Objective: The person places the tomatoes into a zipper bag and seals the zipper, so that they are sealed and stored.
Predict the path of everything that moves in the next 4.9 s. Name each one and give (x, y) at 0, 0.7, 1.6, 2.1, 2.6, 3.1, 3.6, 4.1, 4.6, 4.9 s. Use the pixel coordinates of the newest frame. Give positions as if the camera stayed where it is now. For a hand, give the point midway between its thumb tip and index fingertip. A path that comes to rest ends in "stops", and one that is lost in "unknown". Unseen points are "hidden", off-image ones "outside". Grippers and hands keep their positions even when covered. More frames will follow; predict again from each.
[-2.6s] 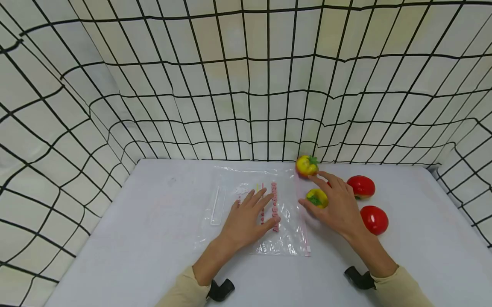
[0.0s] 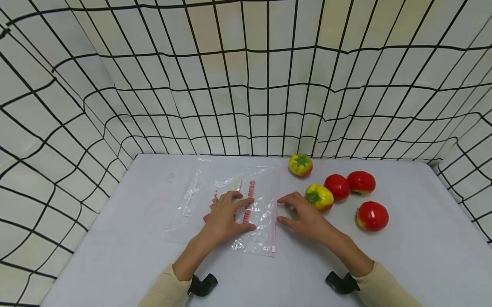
left hand: (244, 212) (241, 211) (239, 208) (237, 207) (236, 207) (234, 206) (226, 204) (228, 204) stops

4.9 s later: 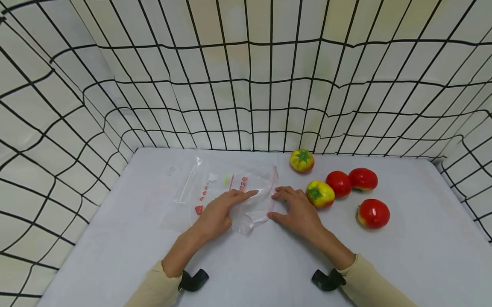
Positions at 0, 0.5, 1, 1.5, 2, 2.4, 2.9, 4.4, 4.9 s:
left hand: (231, 202) (229, 207) (238, 202) (242, 203) (241, 197) (234, 192) (233, 191) (235, 197) (234, 195)
right hand: (260, 206) (260, 206) (260, 205) (260, 206) (260, 207) (259, 209) (257, 211) (259, 205) (277, 190)

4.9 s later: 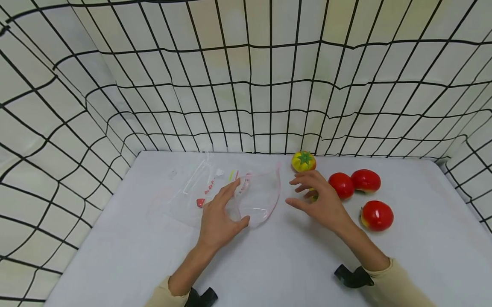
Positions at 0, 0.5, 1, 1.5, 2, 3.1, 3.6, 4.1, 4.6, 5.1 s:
yellow-red tomato: (321, 197) (321, 197) (321, 197) (322, 197) (319, 199) (313, 193) (306, 192) (298, 192) (290, 194) (282, 196)
right hand: (279, 192) (295, 187) (305, 186) (312, 187) (307, 195) (301, 191) (296, 190) (290, 188) (282, 191) (276, 192)

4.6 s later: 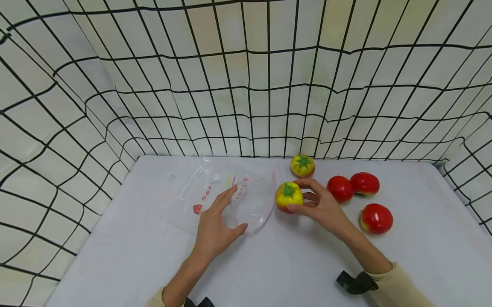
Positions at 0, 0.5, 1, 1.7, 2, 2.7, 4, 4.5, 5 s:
yellow-red tomato: (289, 197) (281, 199) (275, 199) (267, 199) (258, 200) (255, 198) (249, 199) stops
right hand: (281, 194) (275, 195) (269, 195) (261, 196) (259, 199) (256, 201) (275, 177) (288, 168) (292, 164)

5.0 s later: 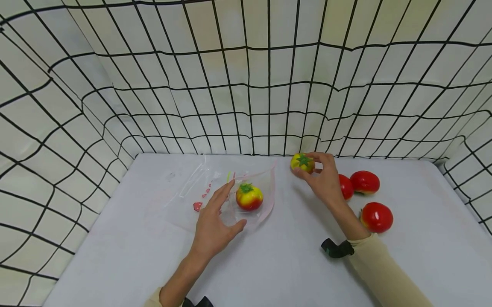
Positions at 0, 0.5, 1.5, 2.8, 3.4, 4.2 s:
yellow-red tomato: (303, 165) (303, 165) (298, 171) (296, 179) (293, 180) (287, 188)
right hand: (292, 163) (294, 161) (287, 168) (286, 177) (285, 178) (280, 187)

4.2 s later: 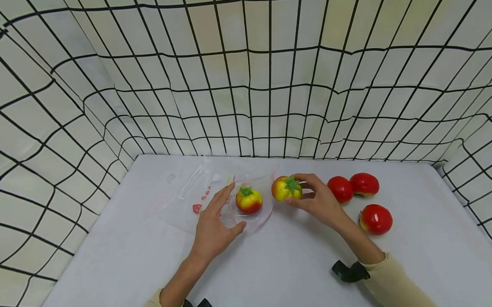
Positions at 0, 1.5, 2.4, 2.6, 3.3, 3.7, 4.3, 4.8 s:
yellow-red tomato: (249, 200) (249, 200) (249, 200) (249, 200) (249, 200) (238, 200) (235, 198) (224, 194)
yellow-red tomato: (287, 189) (275, 199) (266, 200) (264, 201) (262, 197) (260, 199) (257, 196) (249, 199)
right hand: (280, 188) (268, 199) (261, 201) (259, 201) (256, 199) (254, 200) (253, 199) (249, 200)

